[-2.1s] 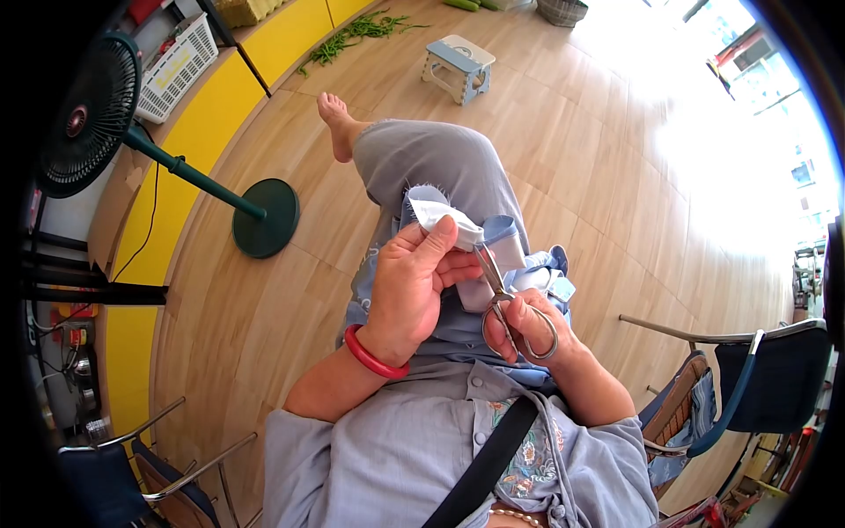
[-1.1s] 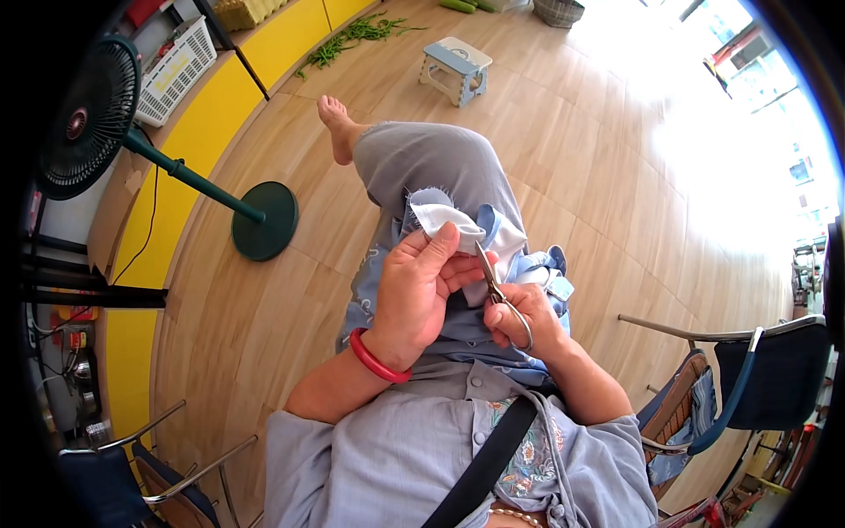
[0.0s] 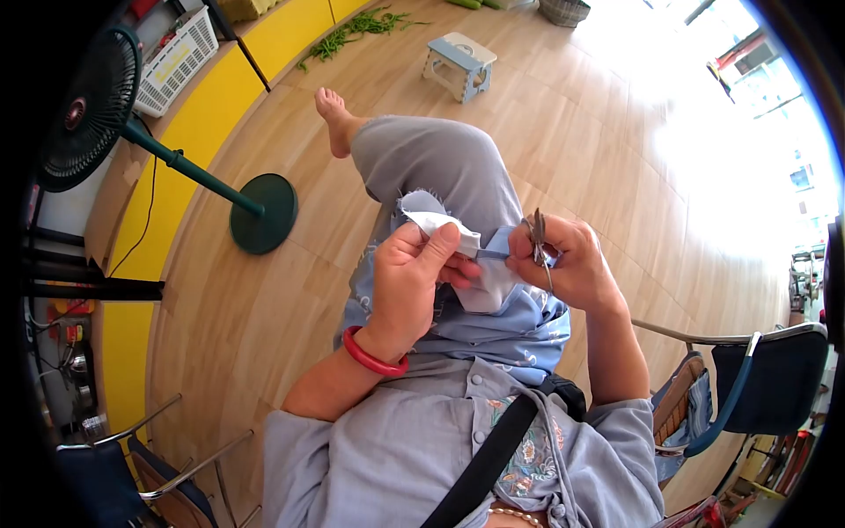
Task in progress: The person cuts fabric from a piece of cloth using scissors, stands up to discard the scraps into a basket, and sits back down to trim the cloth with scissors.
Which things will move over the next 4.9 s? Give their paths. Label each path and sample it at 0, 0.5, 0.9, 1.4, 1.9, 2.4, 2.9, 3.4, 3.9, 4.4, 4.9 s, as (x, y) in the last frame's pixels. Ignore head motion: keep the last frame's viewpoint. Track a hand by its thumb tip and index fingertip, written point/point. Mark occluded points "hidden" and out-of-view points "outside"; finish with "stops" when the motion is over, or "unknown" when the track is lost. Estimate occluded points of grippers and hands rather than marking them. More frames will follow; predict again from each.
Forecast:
metal scissors: (539, 240) (514, 235) (526, 233) (588, 234) (498, 304) (495, 304) (494, 303) (494, 302) (494, 302) (492, 300) (565, 271)
left hand: (449, 226)/(463, 234) (463, 245)/(474, 252) (452, 242)/(463, 249) (443, 237)/(461, 238) (445, 236)/(463, 236) (444, 235)/(462, 236) (444, 235)/(462, 234) (444, 236)/(462, 234) (446, 238)/(464, 235) (451, 239)/(470, 235) (456, 245)/(475, 244)
right hand: (513, 261)/(528, 251) (497, 282)/(484, 265) (503, 280)/(495, 264) (560, 253)/(548, 246) (515, 310)/(498, 351) (505, 309)/(495, 351) (503, 306)/(496, 351) unknown

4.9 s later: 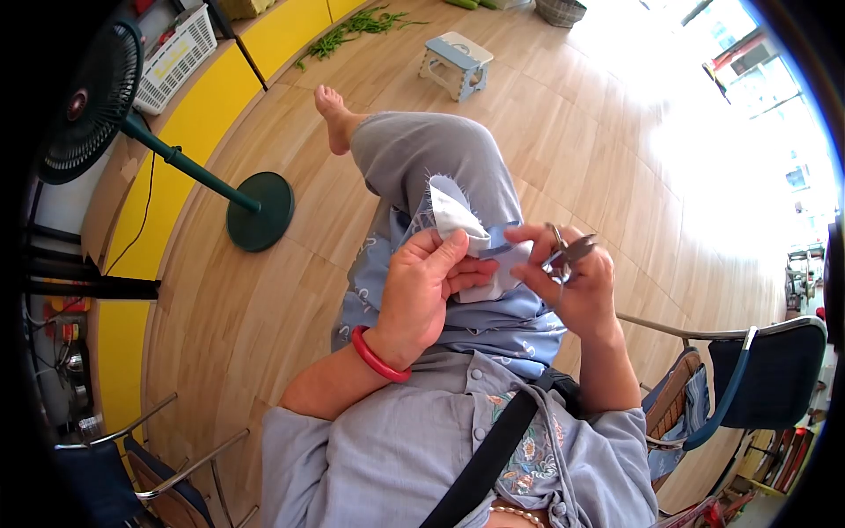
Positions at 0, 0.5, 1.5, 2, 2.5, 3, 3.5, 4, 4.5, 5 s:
metal scissors: (562, 257) (540, 259) (503, 303) (502, 300) (502, 299) (500, 301) (500, 300) (500, 301) (544, 273) (531, 252)
right hand: (510, 280)/(532, 263) (502, 281)/(526, 274) (509, 307)/(503, 348) (505, 305)/(501, 345) (503, 305)/(500, 343) (499, 309)/(497, 343) (500, 308)/(497, 342) (494, 310)/(495, 340) (507, 283)/(532, 267) (499, 289)/(509, 283)

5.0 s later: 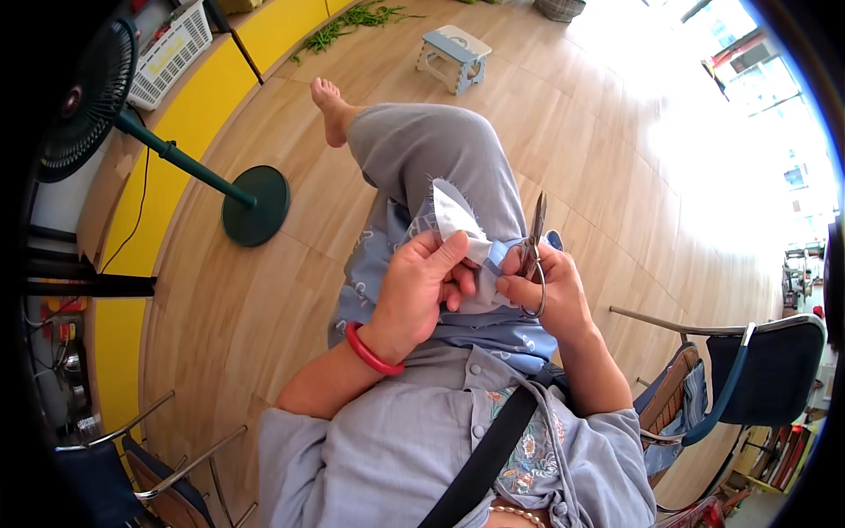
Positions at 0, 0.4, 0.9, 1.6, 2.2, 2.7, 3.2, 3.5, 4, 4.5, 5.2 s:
metal scissors: (532, 246) (519, 260) (529, 279) (543, 242) (524, 173) (537, 183) (546, 203) (568, 215) (516, 296) (510, 299) (500, 302)
left hand: (461, 236)/(471, 245) (483, 256)/(483, 265) (468, 239)/(473, 250) (421, 227)/(433, 236) (416, 235)/(400, 235) (477, 226)/(468, 219) (462, 249)/(460, 248) (469, 266)/(469, 258) (470, 268)/(468, 259) (468, 267)/(468, 260) (475, 275)/(471, 273)
right hand: (499, 283)/(509, 277) (491, 300)/(502, 290) (502, 305)/(516, 292) (507, 276)/(522, 258) (513, 208)/(519, 198) (526, 216)/(531, 207) (527, 225)/(532, 223) (540, 220)/(553, 223) (531, 293)/(527, 347) (523, 295)/(523, 347) (497, 313)/(508, 337)

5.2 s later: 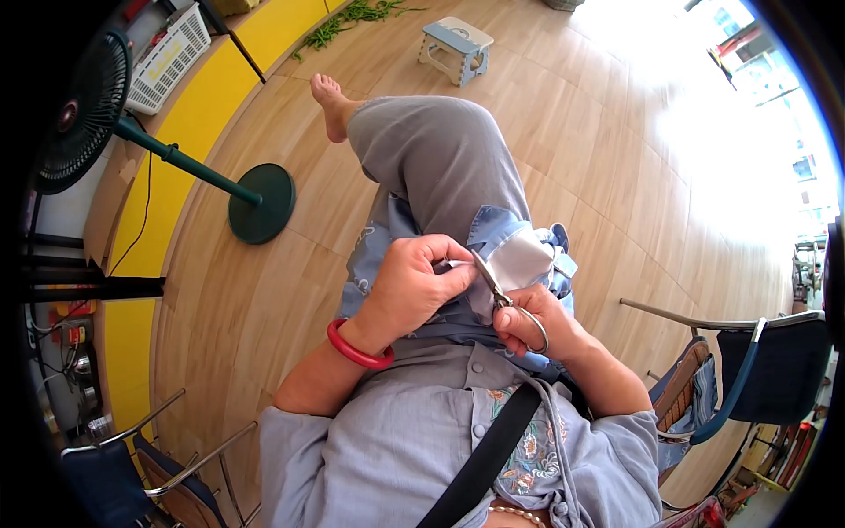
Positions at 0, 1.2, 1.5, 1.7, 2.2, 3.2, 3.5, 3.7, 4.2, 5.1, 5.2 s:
metal scissors: (500, 298) (541, 227) (529, 236) (526, 238) (534, 234) (503, 309) (497, 310) (493, 312) (520, 294) (546, 244) (542, 247)
left hand: (474, 271)/(470, 269) (470, 264)/(475, 262) (476, 267)/(479, 262) (485, 288)/(482, 273) (474, 279)/(477, 269) (465, 275)/(457, 267) (465, 277)/(459, 270) (466, 278)/(459, 273) (472, 284)/(464, 278) (459, 275)/(456, 272) (466, 276)/(464, 269)
right hand: (496, 310)/(509, 335) (519, 263)/(527, 259) (509, 274)/(518, 269) (506, 275)/(516, 270) (510, 262)/(517, 258) (515, 301)/(513, 353) (506, 310)/(507, 353) (494, 321)/(507, 355) (504, 313)/(514, 334) (512, 272)/(528, 266) (509, 277)/(526, 269)

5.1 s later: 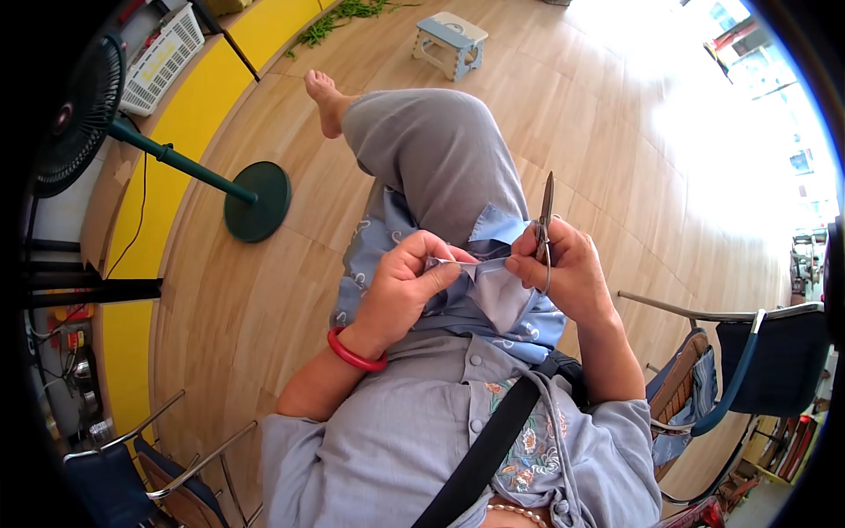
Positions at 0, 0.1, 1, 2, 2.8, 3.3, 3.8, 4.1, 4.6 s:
metal scissors: (544, 234) (540, 237) (542, 234) (514, 313) (515, 321) (505, 321) (535, 304) (531, 252) (545, 240)
left hand: (457, 266)/(453, 263) (464, 268)/(461, 260) (459, 267)/(459, 271) (458, 280)/(454, 284) (462, 283)/(459, 288) (468, 286)/(460, 288) (469, 288)/(464, 291) (471, 295)/(466, 297) (450, 283)/(449, 281)
right hand: (510, 263)/(526, 256) (508, 268)/(524, 259) (512, 259)/(525, 256) (533, 307)/(533, 360) (526, 316)/(535, 366) (506, 326)/(523, 364) (518, 327)/(531, 340) (506, 286)/(526, 267) (516, 287)/(529, 275)

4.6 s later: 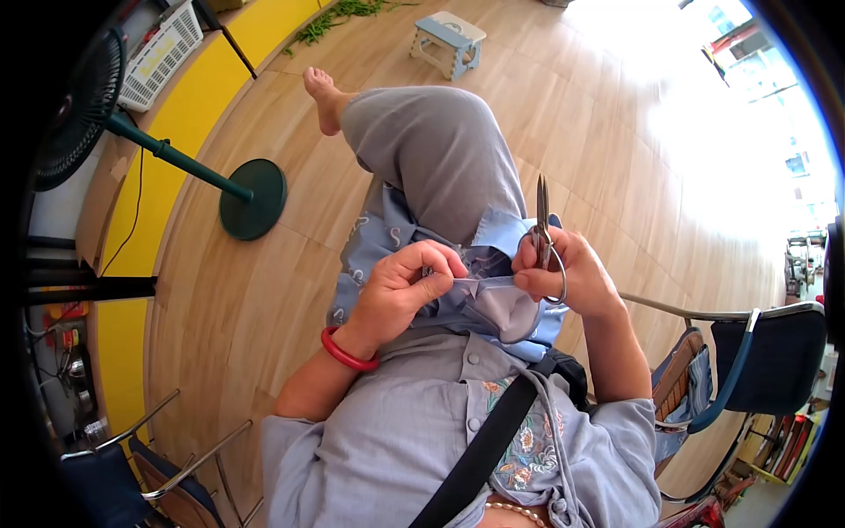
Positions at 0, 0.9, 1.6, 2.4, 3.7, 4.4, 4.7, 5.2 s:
metal scissors: (544, 236) (535, 247) (586, 228) (507, 320) (551, 302) (550, 238) (547, 242) (530, 250)
left hand: (450, 278)/(449, 277) (470, 302)/(462, 299) (460, 287)/(454, 287) (459, 293)/(453, 290) (466, 296)/(457, 293) (459, 287)/(452, 288) (460, 293)/(455, 292) (473, 310)/(466, 299)
right hand: (516, 283)/(528, 271) (512, 290)/(525, 276) (561, 248)/(551, 263) (519, 321)/(530, 367) (517, 343)/(531, 337) (519, 281)/(537, 265) (515, 288)/(534, 270) (501, 298)/(519, 283)

